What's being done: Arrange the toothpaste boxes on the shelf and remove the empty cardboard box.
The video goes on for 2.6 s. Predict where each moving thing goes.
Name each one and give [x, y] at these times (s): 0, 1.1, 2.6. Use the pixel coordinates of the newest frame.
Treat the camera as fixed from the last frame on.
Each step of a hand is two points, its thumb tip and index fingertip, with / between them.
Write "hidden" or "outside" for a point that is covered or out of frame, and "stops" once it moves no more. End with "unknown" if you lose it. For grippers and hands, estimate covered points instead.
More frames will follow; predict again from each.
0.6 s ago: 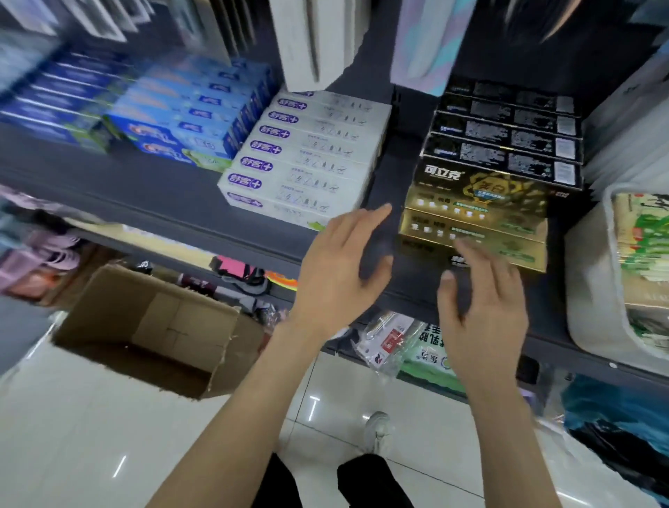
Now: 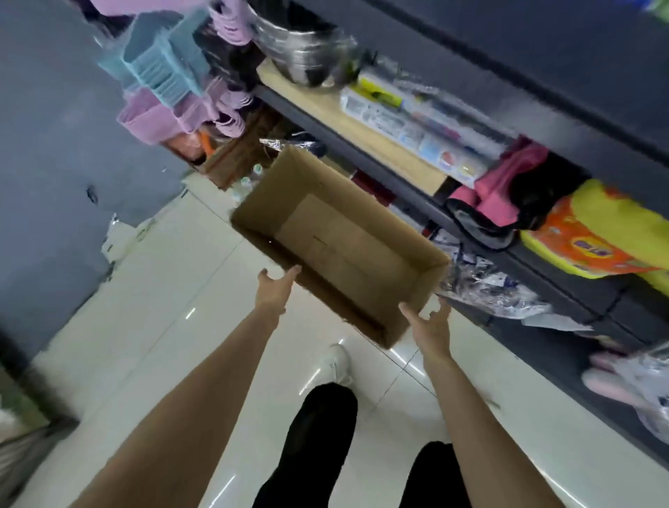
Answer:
empty brown cardboard box: [340, 247] outside outside
left hand: [298, 264]/[268, 269] outside outside
right hand: [398, 301]/[434, 297] outside/[134, 498] outside

